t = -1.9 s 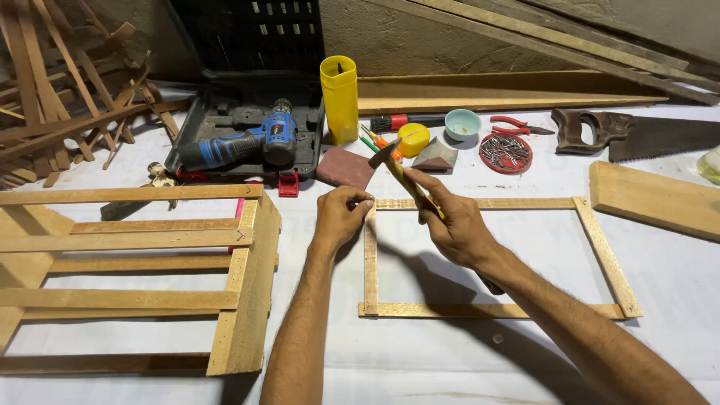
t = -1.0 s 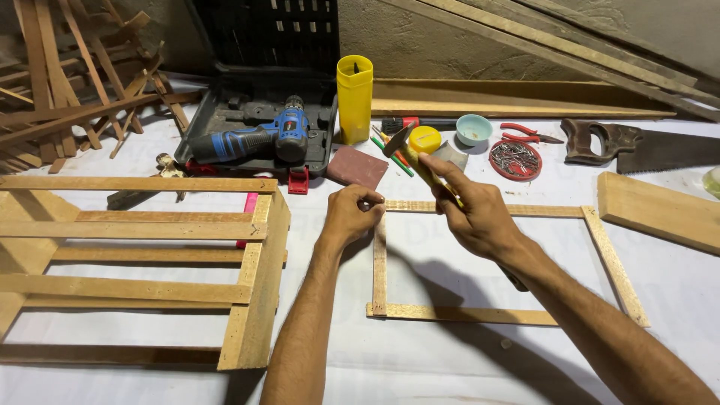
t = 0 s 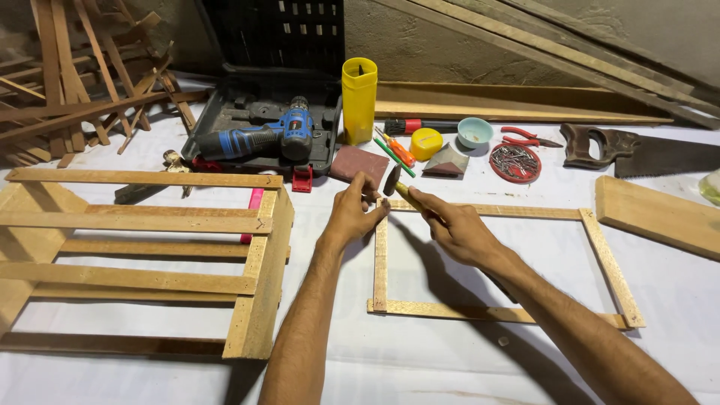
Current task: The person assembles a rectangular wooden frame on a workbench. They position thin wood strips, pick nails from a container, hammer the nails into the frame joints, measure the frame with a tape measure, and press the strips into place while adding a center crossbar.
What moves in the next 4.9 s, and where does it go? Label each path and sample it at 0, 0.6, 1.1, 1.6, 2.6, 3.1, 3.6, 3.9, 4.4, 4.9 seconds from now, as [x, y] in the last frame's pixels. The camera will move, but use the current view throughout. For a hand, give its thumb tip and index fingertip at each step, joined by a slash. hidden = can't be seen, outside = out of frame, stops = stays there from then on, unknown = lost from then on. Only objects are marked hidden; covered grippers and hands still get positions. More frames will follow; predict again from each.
hammer with yellow and black handle: [435, 219] [452, 193] [450, 196] [432, 224] [624, 263] [710, 365] [681, 327] stops
flat tan sandpaper piece: hidden hidden hidden hidden outside outside outside outside [701, 276] [496, 233]
left hand: [389, 207]/[373, 189] [391, 216]/[373, 189] [391, 217]/[373, 191] [391, 217]/[374, 192] [544, 225]/[538, 199] [659, 308]/[668, 294] outside/[718, 305] [719, 306]/[707, 290] [664, 268]/[645, 221] [457, 227]/[451, 212]
right hand: [431, 217]/[411, 187] [457, 198]/[430, 153] [459, 204]/[431, 158] [432, 227]/[408, 193] [626, 256]/[621, 244] [716, 358]/outside outside outside [702, 289]/[698, 281] [518, 244]/[522, 191]

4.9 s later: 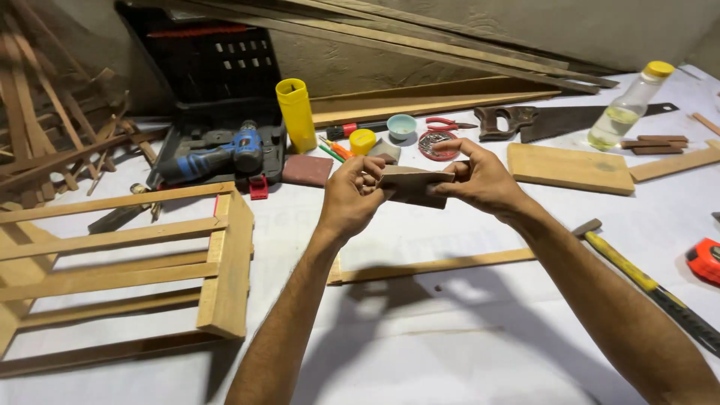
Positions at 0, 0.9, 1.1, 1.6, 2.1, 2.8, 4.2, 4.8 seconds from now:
flat tan sandpaper piece: [415, 187] [341, 233] [337, 237] [337, 245] [340, 255] [336, 225] [335, 248] [337, 205]
left hand: [388, 189]/[380, 177] [323, 249]/[331, 232] [319, 255]/[330, 232] [324, 253]/[334, 228] [327, 273]/[332, 246] [322, 235]/[333, 216] [323, 268]/[328, 244] [326, 220]/[328, 202]
right hand: [433, 191]/[431, 153] [357, 241]/[341, 228] [355, 247]/[337, 231] [355, 258]/[337, 233] [363, 272]/[340, 249] [360, 239]/[338, 217] [351, 265]/[339, 245] [355, 219]/[337, 202]

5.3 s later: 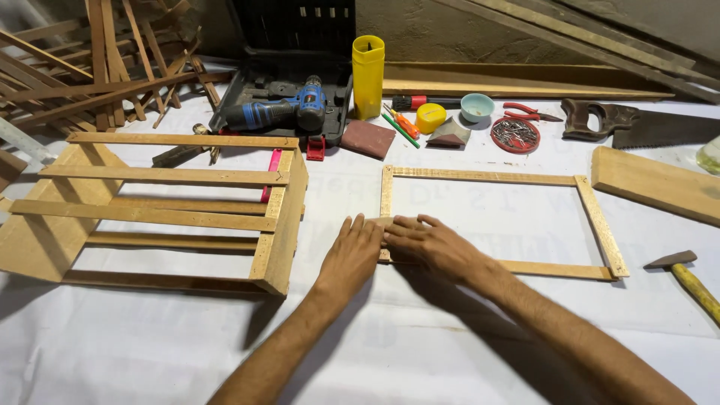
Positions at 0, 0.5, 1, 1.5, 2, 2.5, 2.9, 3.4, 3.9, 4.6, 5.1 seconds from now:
flat tan sandpaper piece: [382, 231] [390, 192] [390, 189] [398, 230] [395, 190] [461, 173] [534, 188] [678, 252] [709, 282] [715, 269] [715, 269]
left hand: [366, 247]/[374, 223] [375, 211]/[381, 183] [372, 199]/[382, 185] [373, 243]/[389, 220] [376, 204]/[389, 184] [386, 184]/[399, 160] [505, 184]/[519, 152] [668, 244]/[677, 217] [711, 267]/outside [569, 194]/[572, 173] [403, 208]/[402, 185]
right hand: [409, 261]/[382, 235] [417, 217]/[387, 196] [428, 219]/[392, 195] [425, 253]/[399, 229] [435, 214]/[398, 192] [482, 187]/[467, 169] [573, 196]/[554, 186] outside outside [590, 209]/[596, 198] [438, 218]/[439, 210]

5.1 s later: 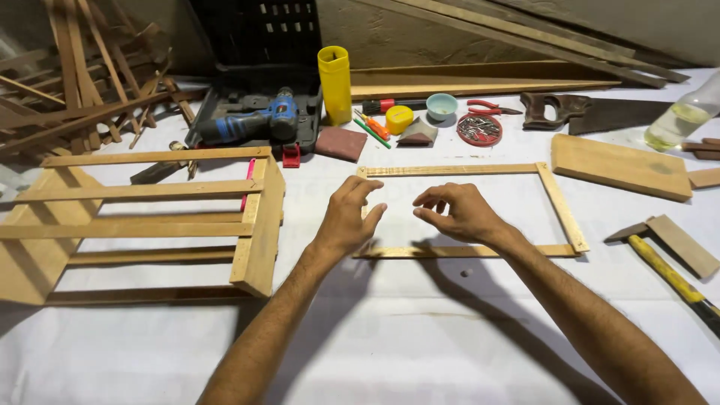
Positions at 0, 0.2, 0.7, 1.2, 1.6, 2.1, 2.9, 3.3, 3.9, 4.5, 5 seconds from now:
left hand: [384, 208]/[381, 186] [364, 255]/[353, 222] [371, 263]/[361, 223] [367, 264]/[361, 234] [367, 264]/[362, 234] [366, 261]/[362, 233] [370, 219]/[361, 214] [452, 166]/[444, 163] [480, 123]/[474, 122] [470, 115]/[473, 108] [464, 113]/[469, 106]
right hand: [417, 214]/[418, 206] [397, 248]/[398, 234] [374, 250]/[375, 246] [378, 262]/[373, 250] [377, 261]/[373, 249] [376, 261]/[372, 248] [413, 230]/[410, 221] [495, 193]/[494, 186] [523, 129]/[520, 128] [493, 126]/[494, 123] [488, 129]/[490, 132]

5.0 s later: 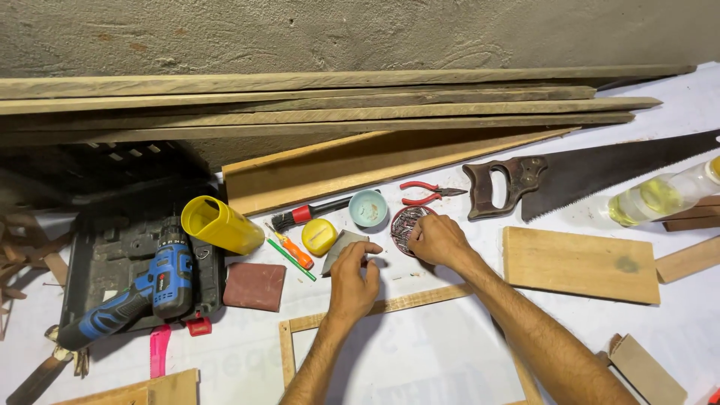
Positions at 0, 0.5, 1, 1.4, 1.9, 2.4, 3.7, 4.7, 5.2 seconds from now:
hammer with yellow and black handle: [602, 359] [602, 359] [602, 359] [602, 359] [602, 359] outside outside outside outside
small metal nail: hidden [438, 224] [435, 230] [429, 281] [482, 362] outside outside outside outside
left hand: [372, 261]/[377, 250] [373, 263]/[379, 250] [381, 262]/[388, 240] [427, 285]/[426, 279] [475, 362]/[476, 353] outside outside outside outside
right hand: [413, 242]/[417, 244] [426, 229]/[425, 226] [423, 232]/[421, 235] [430, 284]/[430, 291] [513, 376]/[511, 368] outside outside outside outside

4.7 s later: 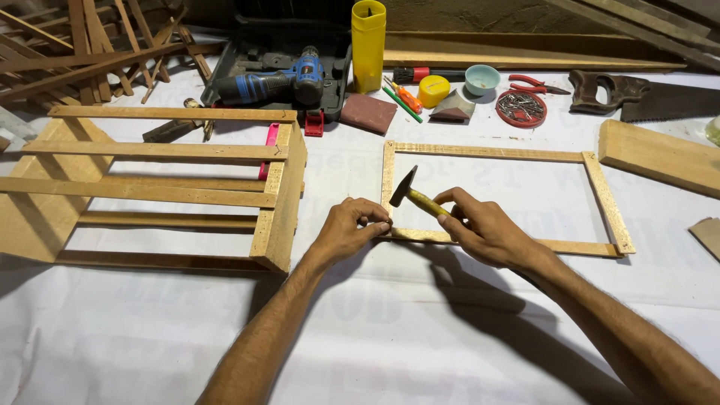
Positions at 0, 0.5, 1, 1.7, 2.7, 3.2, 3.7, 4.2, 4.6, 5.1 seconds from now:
hammer with yellow and black handle: [456, 224] [454, 235] [456, 235] [475, 235] [536, 209] [616, 201] [612, 200] [580, 187] [454, 218] [461, 227]
left hand: [388, 229]/[388, 227] [388, 232]/[389, 228] [389, 233]/[387, 224] [389, 240]/[391, 220] [394, 184]/[384, 176] [398, 158]/[379, 153] [398, 159]/[382, 155] [392, 163]/[381, 155] [397, 238]/[392, 212] [392, 241]/[394, 224]
right hand: [441, 219]/[436, 206] [439, 237]/[421, 210] [451, 240]/[426, 209] [460, 246]/[469, 242] [514, 203]/[520, 211] [593, 192]/[615, 197] [593, 190]/[605, 194] [563, 175]/[568, 186] [429, 225]/[434, 224] [432, 246]/[436, 230]

